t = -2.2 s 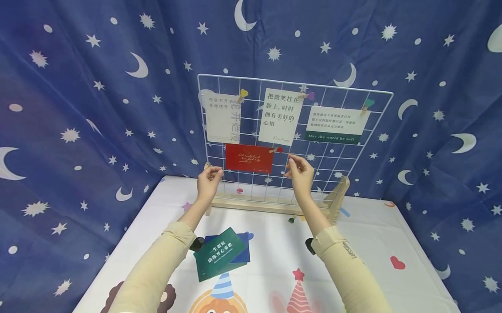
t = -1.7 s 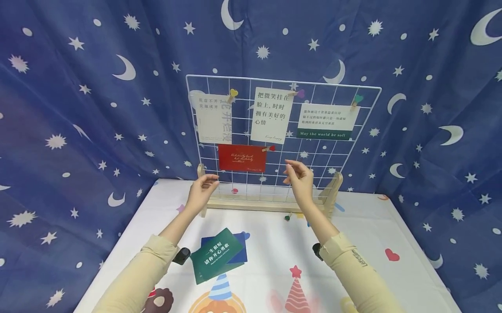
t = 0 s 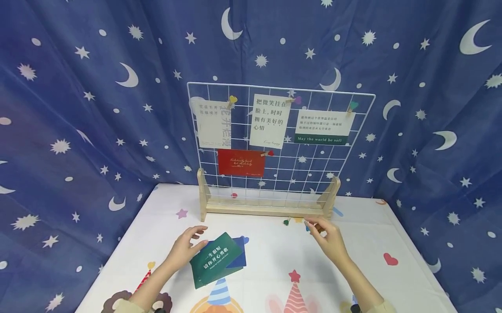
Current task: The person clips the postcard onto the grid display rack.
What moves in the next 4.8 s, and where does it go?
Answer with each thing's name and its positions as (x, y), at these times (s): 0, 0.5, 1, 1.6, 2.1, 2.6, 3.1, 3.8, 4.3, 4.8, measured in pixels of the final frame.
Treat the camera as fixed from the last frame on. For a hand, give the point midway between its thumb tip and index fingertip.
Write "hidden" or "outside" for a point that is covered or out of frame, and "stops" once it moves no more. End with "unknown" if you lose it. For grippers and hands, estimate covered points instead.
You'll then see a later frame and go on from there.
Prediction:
left hand: (206, 235) (207, 249) (204, 253) (200, 263) (203, 263) (203, 263) (204, 259) (208, 258) (207, 257) (205, 255)
right hand: (307, 223) (312, 238) (316, 246) (321, 246) (319, 248) (317, 250) (314, 247) (310, 243) (304, 232) (298, 226)

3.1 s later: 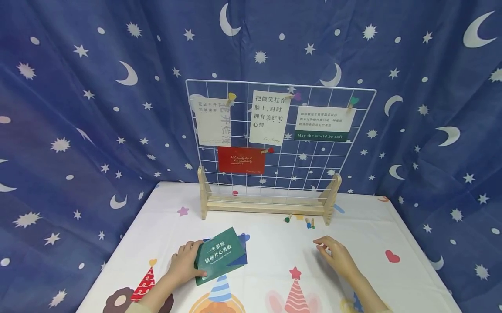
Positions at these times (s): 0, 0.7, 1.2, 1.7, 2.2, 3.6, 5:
green postcard with two short centered lines of white text: (220, 252) (223, 253) (221, 252) (221, 252) (222, 248) (232, 215) (246, 201)
left hand: (205, 257) (209, 255) (207, 254) (206, 252) (207, 247) (216, 222) (228, 208)
right hand: (315, 245) (311, 240) (305, 230) (299, 224) (296, 221) (288, 219) (290, 223)

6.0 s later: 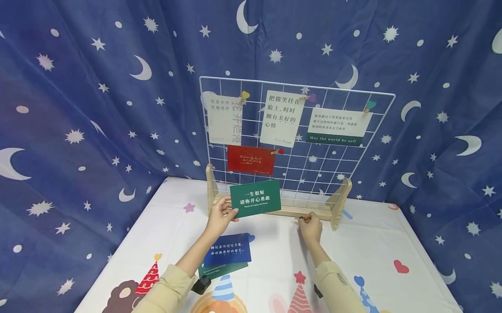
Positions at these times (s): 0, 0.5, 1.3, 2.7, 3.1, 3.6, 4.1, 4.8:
green postcard with two short centered lines of white text: (256, 198) (259, 195) (265, 193) (284, 182) (288, 180) (291, 178) (293, 177) (299, 175)
wooden clip with dark green heart: (303, 217) (308, 215) (313, 214) (327, 206) (331, 200) (333, 189) (336, 184) (338, 172)
left hand: (237, 204) (239, 200) (246, 197) (263, 187) (266, 184) (270, 183) (271, 181) (277, 176)
right hand: (302, 220) (306, 217) (311, 213) (326, 206) (332, 198) (336, 191) (340, 183) (341, 170)

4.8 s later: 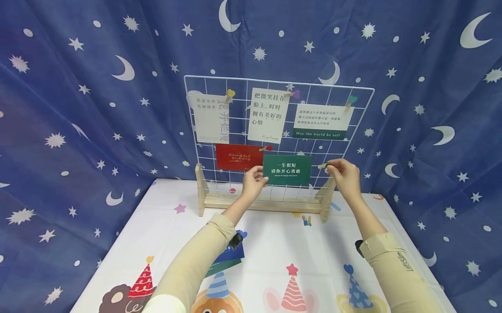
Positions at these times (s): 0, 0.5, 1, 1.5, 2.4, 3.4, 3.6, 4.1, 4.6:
wooden clip with dark green heart: (324, 166) (325, 156) (323, 152) (322, 151) (318, 150) stops
right hand: (327, 164) (329, 154) (326, 150) (326, 148) (320, 146) (316, 146) (316, 147) (319, 148) (322, 150)

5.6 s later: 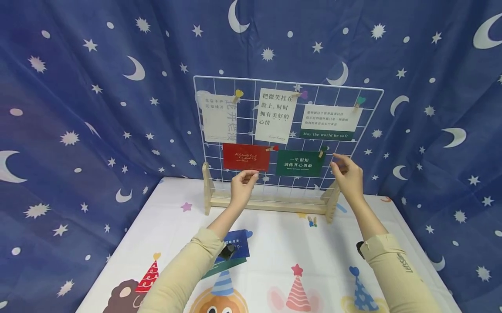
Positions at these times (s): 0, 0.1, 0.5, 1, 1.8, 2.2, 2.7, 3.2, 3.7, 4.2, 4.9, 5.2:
blue postcard with white text: (235, 245) (235, 245) (235, 245) (235, 245) (235, 245) (235, 245) (235, 245) (235, 245) (235, 245) (220, 249) (223, 246) (224, 242)
left hand: (257, 173) (255, 174) (254, 178) (242, 190) (224, 211) (216, 220) (210, 234) (206, 242) (208, 242) (211, 244) stops
right hand: (331, 157) (332, 159) (334, 164) (332, 176) (330, 200) (327, 210) (320, 221) (316, 229) (317, 228) (316, 228) (312, 227) (312, 224)

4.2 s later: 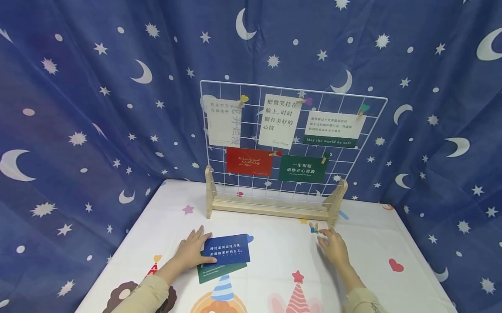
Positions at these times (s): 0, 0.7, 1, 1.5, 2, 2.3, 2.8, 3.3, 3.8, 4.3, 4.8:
blue postcard with white text: (227, 250) (227, 250) (227, 249) (228, 248) (227, 247) (229, 249) (234, 249) (238, 245) (239, 236) (241, 230) (239, 225)
left hand: (212, 247) (214, 250) (214, 249) (216, 246) (216, 243) (217, 242) (222, 242) (226, 239) (227, 232) (227, 224) (222, 222)
right hand: (318, 234) (314, 233) (314, 230) (314, 228) (313, 226) (312, 229) (311, 231) (312, 231) (312, 228) (311, 226) (305, 224)

